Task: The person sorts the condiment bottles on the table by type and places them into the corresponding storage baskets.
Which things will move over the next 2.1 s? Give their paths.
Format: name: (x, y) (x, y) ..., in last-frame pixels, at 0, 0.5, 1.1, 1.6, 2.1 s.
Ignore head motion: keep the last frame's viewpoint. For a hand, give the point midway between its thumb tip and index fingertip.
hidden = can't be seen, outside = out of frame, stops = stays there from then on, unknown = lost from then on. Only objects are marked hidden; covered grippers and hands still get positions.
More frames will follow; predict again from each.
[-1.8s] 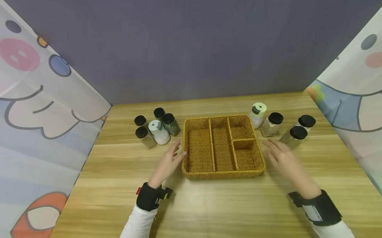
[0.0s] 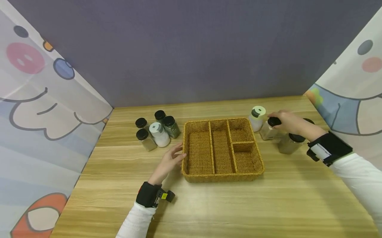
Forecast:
black-lidded jar of beige powder: (270, 128) (271, 128) (273, 126) (273, 121) (262, 117)
right hand: (274, 122) (273, 123) (278, 119) (275, 114) (264, 110)

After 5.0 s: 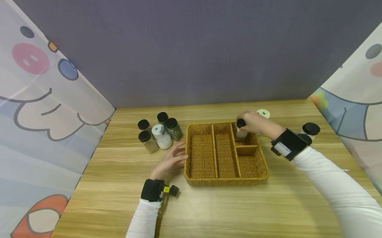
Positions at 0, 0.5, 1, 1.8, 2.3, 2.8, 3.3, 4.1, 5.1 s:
black-lidded jar of brown spice: (300, 142) (300, 142) (300, 142) (300, 142) (300, 142) (300, 142) (292, 146) (292, 146) (272, 126)
right hand: (240, 125) (240, 124) (245, 122) (279, 125) (297, 133) (303, 139) (301, 139) (300, 140) (285, 117)

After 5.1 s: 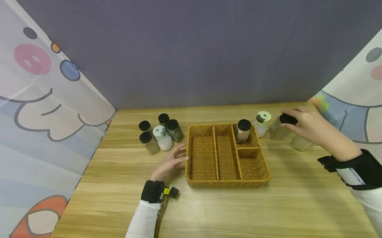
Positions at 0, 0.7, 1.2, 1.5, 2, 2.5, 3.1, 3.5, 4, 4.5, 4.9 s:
black-lidded jar of brown spice: (282, 126) (262, 117) (243, 117) (237, 118) (228, 122) (225, 125) (224, 128) (224, 129) (222, 131) stops
right hand: (287, 119) (264, 108) (244, 109) (236, 110) (227, 116) (224, 118) (222, 121) (221, 124) (219, 127) stops

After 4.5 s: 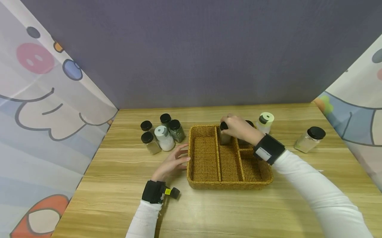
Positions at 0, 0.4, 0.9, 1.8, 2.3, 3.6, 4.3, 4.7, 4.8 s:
right hand: (222, 129) (221, 128) (221, 128) (227, 120) (239, 113) (263, 113) (263, 118) stops

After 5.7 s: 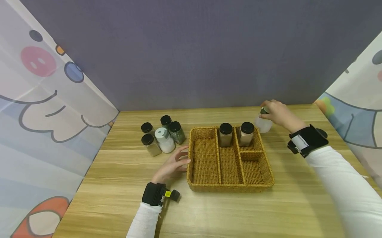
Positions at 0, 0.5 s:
white shaker with pale green lid: (264, 120) (262, 112)
right hand: (264, 111) (261, 103)

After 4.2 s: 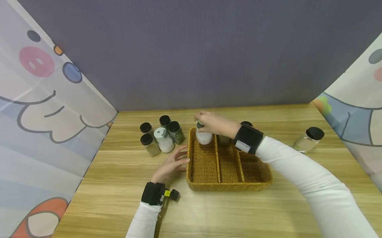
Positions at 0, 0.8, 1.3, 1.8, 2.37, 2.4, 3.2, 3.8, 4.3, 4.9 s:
right hand: (196, 127) (194, 133) (194, 134) (195, 135) (195, 135) (195, 135) (197, 132) (209, 126) (227, 122) (248, 122)

